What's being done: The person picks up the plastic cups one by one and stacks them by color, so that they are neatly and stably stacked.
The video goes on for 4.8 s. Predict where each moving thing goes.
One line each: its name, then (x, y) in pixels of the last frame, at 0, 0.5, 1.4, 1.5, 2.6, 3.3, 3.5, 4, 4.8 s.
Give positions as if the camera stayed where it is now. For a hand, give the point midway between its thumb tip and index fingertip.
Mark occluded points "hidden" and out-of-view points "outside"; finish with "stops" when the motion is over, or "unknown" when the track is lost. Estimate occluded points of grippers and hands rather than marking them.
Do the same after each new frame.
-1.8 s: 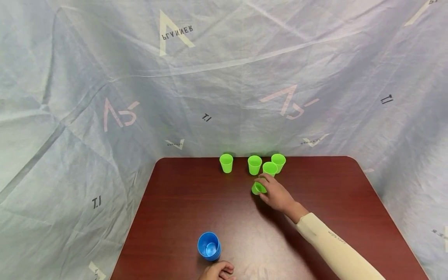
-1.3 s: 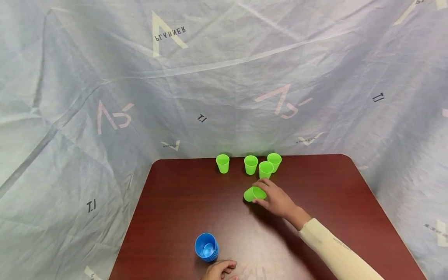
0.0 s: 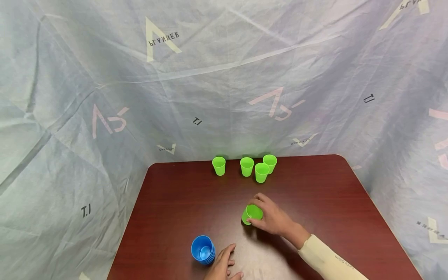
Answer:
green plastic cup: (251, 215) (252, 224) (246, 241) (245, 242) (244, 252) (244, 257) stops
left hand: (241, 261) (242, 257) (242, 253) (242, 253) (248, 255) (247, 257) stops
right hand: (248, 214) (248, 224) (241, 244) (240, 246) (238, 257) (244, 230) (246, 219) (251, 194) (257, 176)

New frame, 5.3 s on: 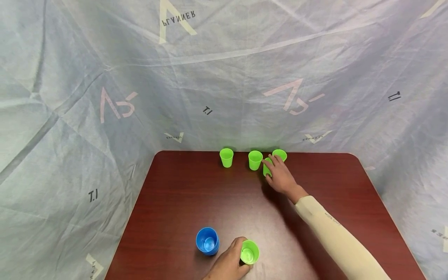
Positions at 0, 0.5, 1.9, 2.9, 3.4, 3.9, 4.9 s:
green plastic cup: (267, 167) (267, 169) (270, 179) (271, 196) (270, 204) (264, 218) (253, 238)
right hand: (266, 168) (266, 169) (270, 181) (271, 193) (266, 196) (259, 206) (246, 227)

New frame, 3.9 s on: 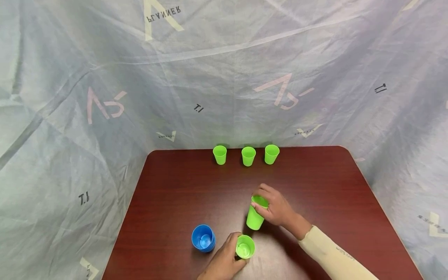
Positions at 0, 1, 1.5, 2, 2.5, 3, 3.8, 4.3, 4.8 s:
green plastic cup: (257, 213) (246, 234) (245, 238) (242, 248) stops
right hand: (253, 202) (240, 223) (238, 239) (234, 251) (235, 252) (234, 252) (246, 216) (255, 193) (260, 174)

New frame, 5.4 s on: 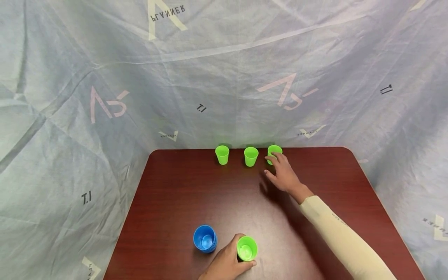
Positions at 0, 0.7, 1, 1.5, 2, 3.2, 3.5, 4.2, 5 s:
green plastic cup: (274, 153) (271, 156) (270, 155) (270, 156) (270, 156) (275, 168) (275, 177) (275, 183) (270, 191)
right hand: (267, 164) (267, 155) (269, 154) (269, 152) (268, 155) (272, 166) (271, 170) (272, 172) (272, 177)

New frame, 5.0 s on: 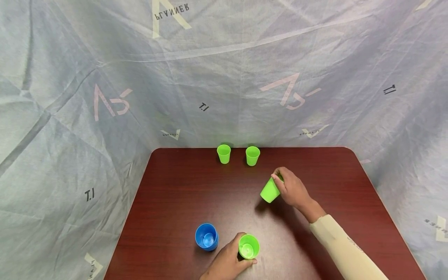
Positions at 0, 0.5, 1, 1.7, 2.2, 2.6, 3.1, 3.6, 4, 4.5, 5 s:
green plastic cup: (272, 190) (271, 195) (269, 199) (264, 207) (261, 211) (260, 215) (254, 225) (254, 230) (252, 234) (250, 240) (248, 245)
right hand: (274, 176) (274, 181) (270, 185) (263, 194) (260, 198) (257, 203) (251, 212) (249, 218) (245, 228) (241, 243) (240, 251)

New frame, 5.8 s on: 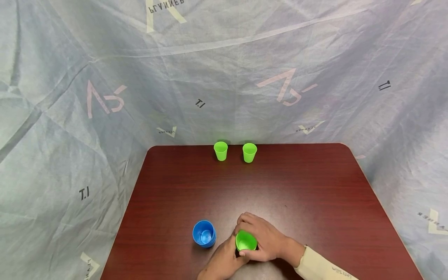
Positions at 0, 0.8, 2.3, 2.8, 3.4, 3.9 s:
right hand: (237, 246) (241, 213) (241, 173) (240, 168) (232, 162) (226, 155)

